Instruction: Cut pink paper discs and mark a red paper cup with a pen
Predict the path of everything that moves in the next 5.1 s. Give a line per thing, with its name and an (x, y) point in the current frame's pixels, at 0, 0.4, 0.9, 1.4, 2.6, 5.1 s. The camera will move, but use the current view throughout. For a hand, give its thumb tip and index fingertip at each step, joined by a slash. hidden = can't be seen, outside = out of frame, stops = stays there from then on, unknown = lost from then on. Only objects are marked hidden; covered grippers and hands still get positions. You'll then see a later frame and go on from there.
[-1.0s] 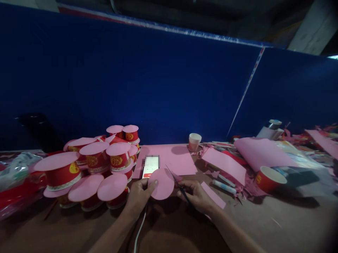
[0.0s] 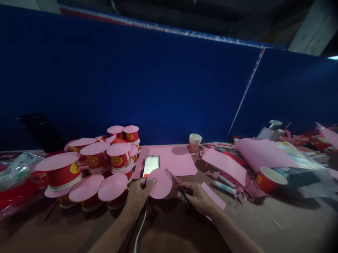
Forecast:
pink paper disc: (160, 183) (160, 184) (161, 186) (160, 185) (158, 184) (142, 219)
black-handled scissors: (180, 187) (179, 187) (180, 188) (180, 188) (180, 189) (181, 179)
curved pink paper offcut: (176, 179) (177, 180) (177, 181) (177, 182) (176, 183) (182, 207)
left hand: (156, 180)/(153, 188) (157, 182)/(154, 189) (157, 182)/(157, 188) (156, 181)/(155, 187) (156, 180)/(153, 187) (135, 226)/(144, 230)
right hand: (177, 196)/(174, 191) (177, 195)/(173, 189) (177, 195)/(173, 192) (177, 196)/(173, 190) (178, 197)/(176, 196) (180, 188)/(183, 184)

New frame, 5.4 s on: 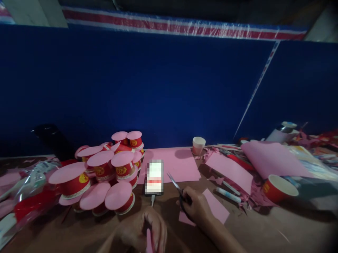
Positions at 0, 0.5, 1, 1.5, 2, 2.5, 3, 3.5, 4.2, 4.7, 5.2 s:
pink paper disc: (149, 241) (162, 204) (146, 227) outside outside outside outside (152, 238) (148, 220) (151, 217) (152, 210)
black-handled scissors: (180, 190) (199, 181) (176, 208) (182, 249) (182, 250) (182, 239) (180, 224) (182, 224) (182, 224) (177, 216) (182, 228)
curved pink paper offcut: (184, 218) (184, 218) (184, 218) (184, 218) (184, 218) (184, 218) (184, 218) (184, 201) hidden hidden hidden
left hand: (145, 250)/(151, 248) (160, 207)/(157, 200) (147, 233)/(146, 219) outside/(154, 241) outside outside outside (152, 247)/(148, 228) (148, 229)/(145, 213) (150, 225)/(147, 215) (151, 213)/(146, 210)
right hand: (180, 201)/(185, 201) (195, 182)/(199, 181) (184, 221)/(181, 211) outside/(185, 241) outside outside/(187, 244) (186, 232)/(180, 225) (183, 213)/(181, 213) (233, 162)/(228, 158) (176, 241)/(178, 225) (187, 245)/(190, 234)

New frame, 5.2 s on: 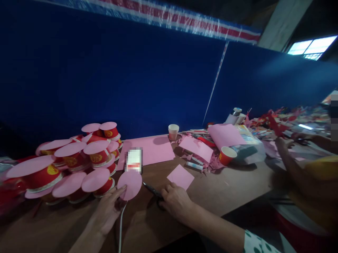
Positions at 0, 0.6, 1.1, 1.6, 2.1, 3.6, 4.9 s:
pink paper disc: (129, 185) (139, 168) (144, 176) (146, 169) (148, 161) (147, 162) (145, 161)
black-handled scissors: (156, 193) (160, 194) (173, 181) (165, 167) (162, 156) (163, 158) (159, 162)
left hand: (128, 187)/(124, 186) (137, 170)/(135, 167) (142, 175)/(143, 169) (144, 168)/(146, 163) (146, 160)/(148, 157) (145, 164)/(146, 163) (143, 161)/(141, 166)
right hand: (161, 204)/(163, 197) (171, 198)/(168, 194) (178, 186)/(173, 183) (168, 174)/(163, 167) (164, 161)/(162, 153) (164, 164)/(162, 155) (158, 168)/(155, 163)

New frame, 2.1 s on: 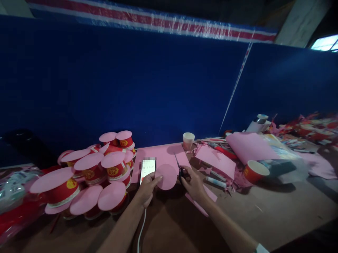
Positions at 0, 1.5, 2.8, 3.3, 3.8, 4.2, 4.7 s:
black-handled scissors: (180, 170) (181, 173) (179, 179) stops
left hand: (164, 176)/(166, 171) (162, 179)/(162, 177) (160, 176)/(158, 181) stops
right hand: (182, 177)/(180, 167) (183, 180)/(180, 169) (177, 186)/(174, 178) stops

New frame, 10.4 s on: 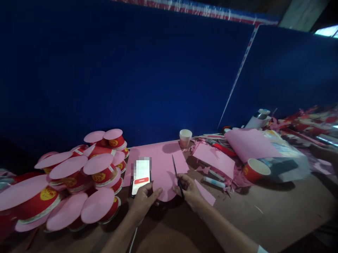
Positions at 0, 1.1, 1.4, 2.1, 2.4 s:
pink paper disc: (165, 186) (164, 185) (164, 184) (161, 181) (156, 178)
left hand: (162, 190)/(164, 184) (163, 190)/(164, 187) (164, 191)/(164, 184) (161, 187)/(159, 190) (157, 184)/(155, 186)

